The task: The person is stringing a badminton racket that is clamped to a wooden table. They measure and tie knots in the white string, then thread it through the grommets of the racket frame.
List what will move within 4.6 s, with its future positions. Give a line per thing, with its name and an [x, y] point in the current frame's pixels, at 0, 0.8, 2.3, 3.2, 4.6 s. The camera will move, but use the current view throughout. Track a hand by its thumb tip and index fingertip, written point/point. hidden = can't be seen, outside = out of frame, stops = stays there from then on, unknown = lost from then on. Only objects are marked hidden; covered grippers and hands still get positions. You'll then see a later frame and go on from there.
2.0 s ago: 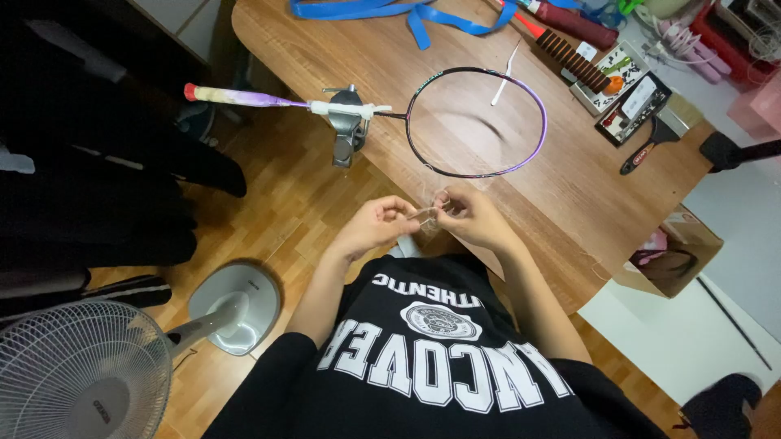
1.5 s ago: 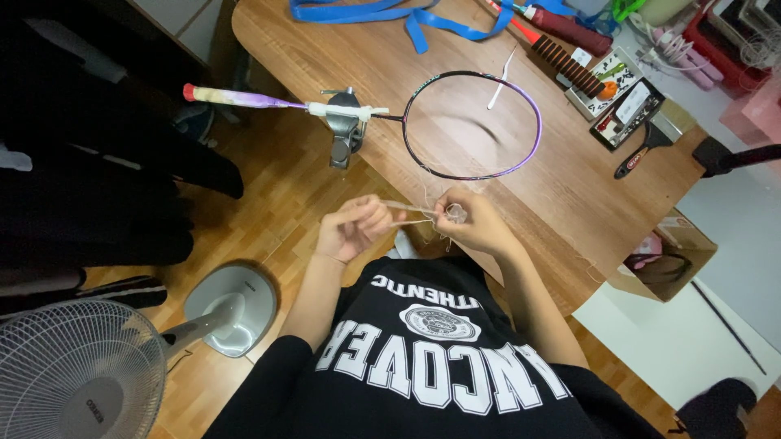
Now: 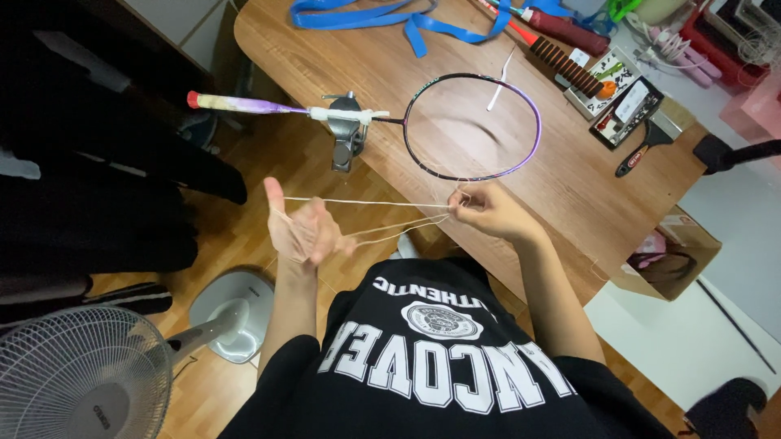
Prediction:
white racket string: [393, 217] [414, 217] [383, 209] [383, 197] [421, 220]
left hand: [265, 180]/[322, 213] [326, 193]/[333, 249] [270, 175]/[263, 219] [246, 208]/[187, 148] [336, 283]/[332, 309]
right hand: [453, 213]/[453, 216] [469, 210]/[470, 211] [452, 214]/[452, 224] [476, 201]/[475, 211] [470, 186]/[457, 171]

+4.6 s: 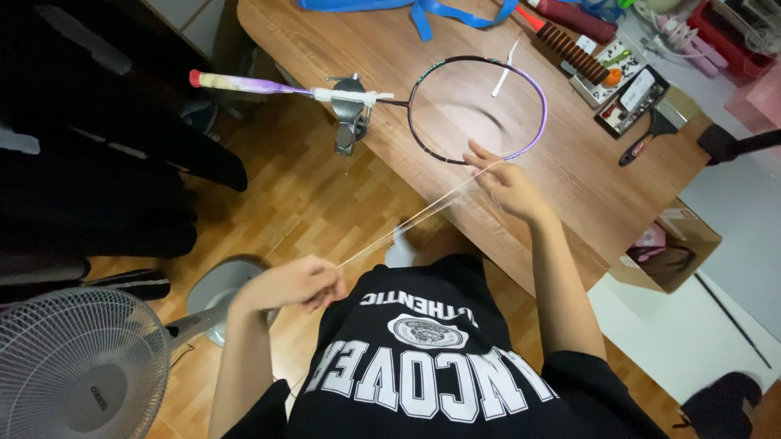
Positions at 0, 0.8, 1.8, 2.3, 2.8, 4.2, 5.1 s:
white racket string: [427, 211] [433, 204] [450, 204] [457, 191] [488, 229] [451, 213] [436, 223]
left hand: [340, 273]/[336, 299] [229, 194]/[254, 222] [266, 176]/[271, 210] [309, 179]/[305, 206] [333, 251]/[334, 263] [402, 251]/[406, 242] [425, 218]/[389, 176]
right hand: [477, 177]/[464, 162] [468, 225]/[475, 198] [528, 202]/[496, 203] [495, 192]/[498, 190] [596, 175]/[581, 175] [499, 181]/[498, 188] [447, 214]/[453, 208]

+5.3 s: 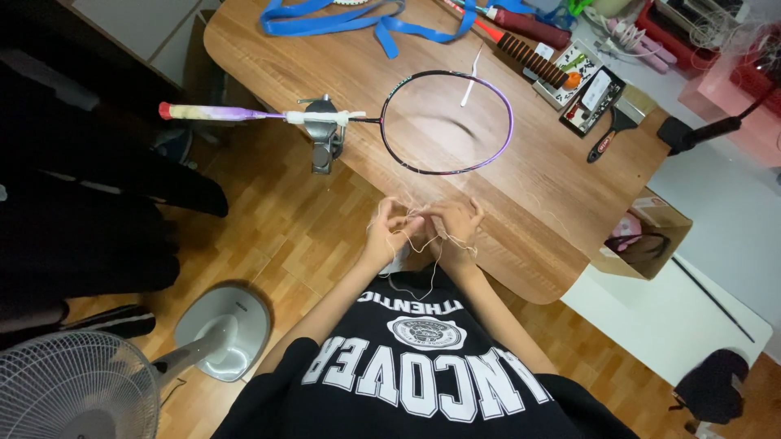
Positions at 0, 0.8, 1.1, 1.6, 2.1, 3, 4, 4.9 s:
white racket string: [419, 224] [428, 212] [440, 209] [446, 184] [425, 221] [403, 202] [368, 205] [374, 203]
left hand: [420, 227]/[397, 188] [424, 208]/[429, 208] [434, 204]/[442, 203] [378, 194]/[384, 195] [300, 232]/[316, 225] [290, 232]/[313, 232] [260, 215]/[276, 207] [264, 231]/[312, 173]
right hand: [426, 219]/[426, 213] [437, 209]/[437, 208] [447, 209]/[447, 211] [491, 170]/[493, 170] [529, 194]/[526, 185] [535, 159]/[557, 182] [520, 254]/[490, 243] [435, 244]/[429, 225]

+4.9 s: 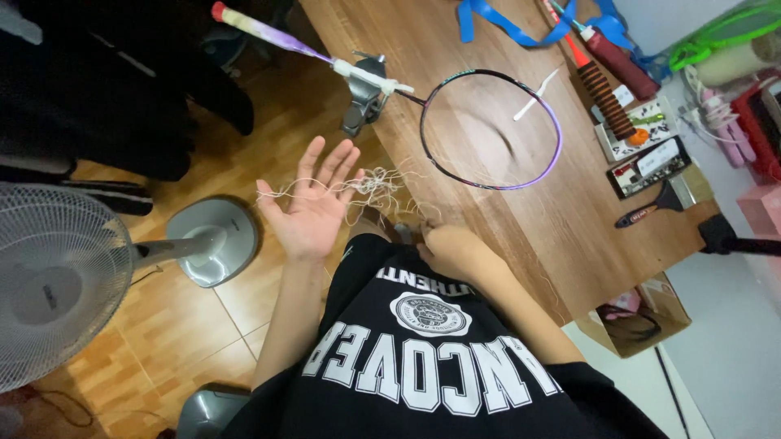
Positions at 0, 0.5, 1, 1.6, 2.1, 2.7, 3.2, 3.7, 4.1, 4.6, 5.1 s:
white racket string: [376, 188] [370, 201] [409, 204] [404, 194] [406, 204] [452, 186] [424, 165] [425, 169] [409, 179] [418, 165] [430, 162]
left hand: [254, 180]/[322, 139] [281, 174]/[306, 207] [291, 164]/[311, 192] [114, 192]/[162, 208] [191, 281]/[194, 246] [368, 201]/[370, 186] [406, 164]/[404, 129] [410, 156]/[410, 142] [407, 169]/[408, 158] [489, 212]/[490, 217] [496, 284]/[504, 287]
right hand: [422, 248]/[424, 226] [386, 194]/[378, 170] [431, 166]/[424, 179] [495, 153]/[483, 181] [505, 155]/[496, 185] [573, 231]/[582, 228] [660, 300]/[675, 322] [632, 246]/[630, 236] [626, 288]/[644, 303] [525, 256]/[523, 261] [536, 238]/[519, 239]

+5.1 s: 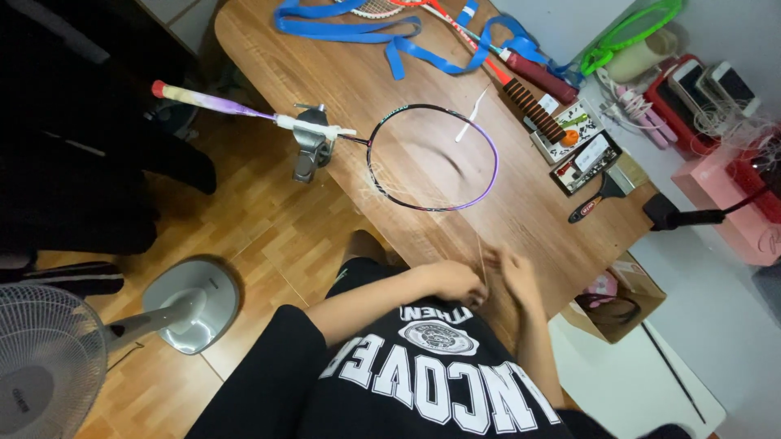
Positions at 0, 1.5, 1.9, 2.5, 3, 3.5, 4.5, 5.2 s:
white racket string: [390, 193] [392, 191] [387, 194] [396, 191] [398, 191] [370, 193] [359, 194] [374, 208]
left hand: [474, 298]/[482, 300] [469, 223]/[475, 219] [469, 241]/[470, 235] [498, 247]/[505, 238] [384, 190]/[377, 172] [249, 238]/[245, 233] [252, 248]/[249, 236] [372, 199]/[374, 190]
right hand: [503, 246]/[489, 250] [620, 274]/[633, 279] [477, 221]/[460, 227] [545, 256]/[553, 259] [548, 242]/[539, 249] [548, 236]/[538, 244] [534, 235]/[530, 233] [429, 229]/[425, 218]

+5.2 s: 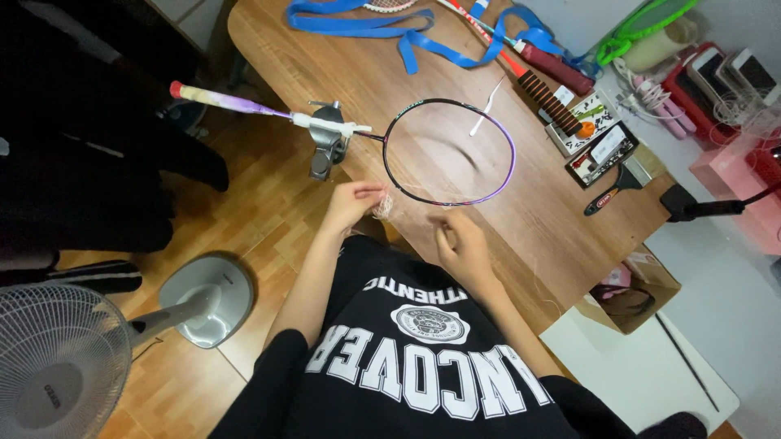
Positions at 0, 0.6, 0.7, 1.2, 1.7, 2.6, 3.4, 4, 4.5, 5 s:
white racket string: [384, 204] [394, 215] [385, 216] [288, 210] [252, 191] [396, 222] [409, 213] [413, 209] [417, 217] [416, 218]
left hand: [382, 195]/[384, 186] [374, 206]/[371, 203] [362, 209]/[356, 203] [259, 198]/[251, 196] [214, 194]/[205, 199] [384, 207]/[384, 204] [417, 222]/[411, 193] [383, 203]/[386, 190] [403, 215]/[409, 197] [400, 208]/[401, 196]
right hand: [440, 224]/[436, 213] [418, 213]/[418, 225] [421, 218]/[416, 225] [491, 218]/[497, 235] [536, 229]/[540, 248] [443, 223]/[443, 215] [422, 226]/[424, 225] [457, 204]/[449, 222] [445, 213]/[433, 215] [483, 206]/[474, 210]

